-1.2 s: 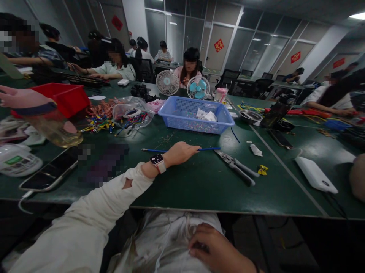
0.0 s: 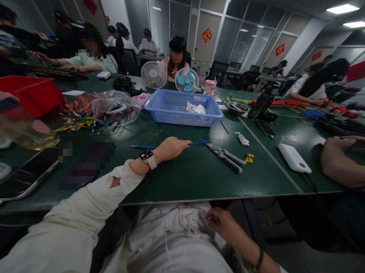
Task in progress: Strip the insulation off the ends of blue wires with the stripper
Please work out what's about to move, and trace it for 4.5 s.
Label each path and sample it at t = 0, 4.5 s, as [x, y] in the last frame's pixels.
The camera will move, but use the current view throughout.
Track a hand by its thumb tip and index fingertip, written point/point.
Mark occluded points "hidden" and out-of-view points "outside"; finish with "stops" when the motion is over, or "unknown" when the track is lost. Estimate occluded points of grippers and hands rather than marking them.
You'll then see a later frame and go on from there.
right hand: [208, 220]/[204, 221] [238, 138]/[241, 133]

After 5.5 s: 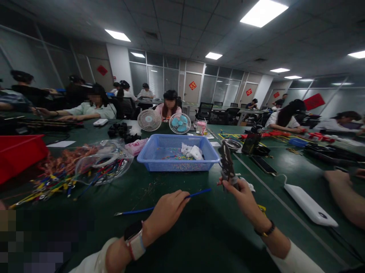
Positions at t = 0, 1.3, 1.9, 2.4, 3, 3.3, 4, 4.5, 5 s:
grey-handled wire stripper: [231, 176] [207, 186] [207, 187] [217, 177] [217, 181] [217, 184] [215, 191] [214, 188] [215, 188]
left hand: [187, 200]/[190, 197] [99, 238]/[92, 215] [58, 254]/[30, 235] [140, 206]/[140, 195] [186, 208]/[185, 205] [186, 201]/[184, 201] [182, 195]/[184, 194] [182, 195]/[185, 194] [183, 198]/[185, 196]
right hand: [223, 182]/[219, 182] [207, 198]/[203, 196] [206, 198]/[203, 197] [215, 186]/[215, 194] [215, 187]/[216, 195] [216, 189]/[211, 189] [217, 196]/[211, 187] [219, 191]/[213, 182] [220, 193]/[214, 182]

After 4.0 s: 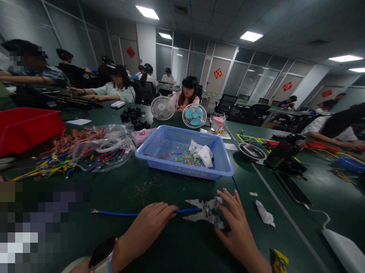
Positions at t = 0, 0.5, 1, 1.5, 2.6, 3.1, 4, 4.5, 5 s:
right hand: [220, 223]/[214, 209] [224, 218]/[218, 205] [224, 220]/[219, 205] [222, 221]/[219, 205] [224, 226]/[219, 211] [225, 227]/[220, 215] [225, 227]/[223, 225] [226, 227]/[223, 224] [222, 221]/[220, 215]

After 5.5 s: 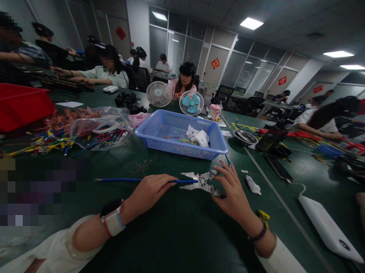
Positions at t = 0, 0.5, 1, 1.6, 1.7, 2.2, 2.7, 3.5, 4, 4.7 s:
blue wire with ring terminal: [146, 180] [145, 181] [144, 181] [145, 182] [145, 182] [146, 182] [147, 183] [146, 186] [145, 182] [148, 191]
left hand: [173, 184]/[178, 181] [174, 184]/[176, 180] [173, 184]/[176, 181] [174, 184]/[177, 180] [174, 184]/[177, 180] [173, 184]/[177, 179] [173, 183]/[179, 179] [174, 185]/[179, 185] [172, 180]/[177, 178] [181, 185]/[177, 187]
right hand: [216, 190]/[212, 181] [217, 191]/[213, 180] [216, 191]/[214, 182] [216, 191]/[213, 181] [215, 191]/[213, 181] [215, 192]/[213, 182] [211, 192]/[213, 184] [217, 189]/[219, 189] [212, 192]/[213, 187] [209, 192]/[208, 188]

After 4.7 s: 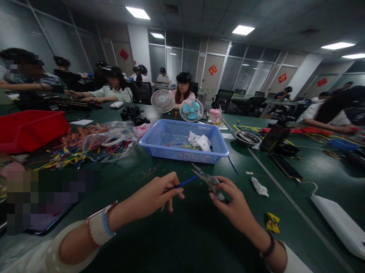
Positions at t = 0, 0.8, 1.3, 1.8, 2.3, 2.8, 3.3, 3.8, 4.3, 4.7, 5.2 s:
blue wire with ring terminal: [153, 197] [158, 203] [153, 205] [152, 205] [151, 204] stops
grey-handled wire stripper: [216, 187] [215, 194] [211, 198] [210, 202] [211, 204] [219, 195] [224, 181] [223, 184] stops
left hand: [183, 189]/[180, 192] [181, 190]/[189, 191] [182, 194]/[187, 196] [182, 194]/[188, 194] [182, 193]/[187, 194] [180, 189]/[187, 189] [179, 189]/[182, 194] [181, 194]/[182, 199] [182, 195]/[181, 206] [182, 195]/[181, 206] [183, 196]/[184, 201]
right hand: [212, 196]/[211, 192] [210, 203]/[212, 212] [212, 208]/[215, 223] [213, 208]/[219, 226] [214, 204]/[224, 226] [218, 195]/[230, 215] [224, 190]/[221, 187] [224, 190]/[221, 183] [226, 189]/[220, 182] [224, 192]/[219, 182] [227, 189]/[221, 181]

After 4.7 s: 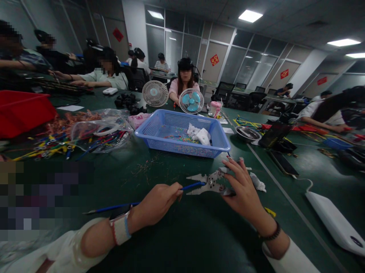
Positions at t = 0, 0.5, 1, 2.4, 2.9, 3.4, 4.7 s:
grey-handled wire stripper: [221, 183] [222, 181] [226, 181] [223, 179] [224, 180] [226, 182] [231, 173]
left hand: [181, 190]/[179, 200] [182, 191]/[183, 195] [182, 191]/[182, 201] [182, 188]/[183, 192] [181, 188]/[183, 195] [182, 189]/[184, 199] [180, 185]/[184, 183]
right hand: [224, 188]/[219, 178] [227, 184]/[222, 177] [229, 183]/[226, 178] [227, 185]/[222, 175] [228, 184]/[223, 178] [230, 184]/[225, 180] [228, 180]/[228, 178]

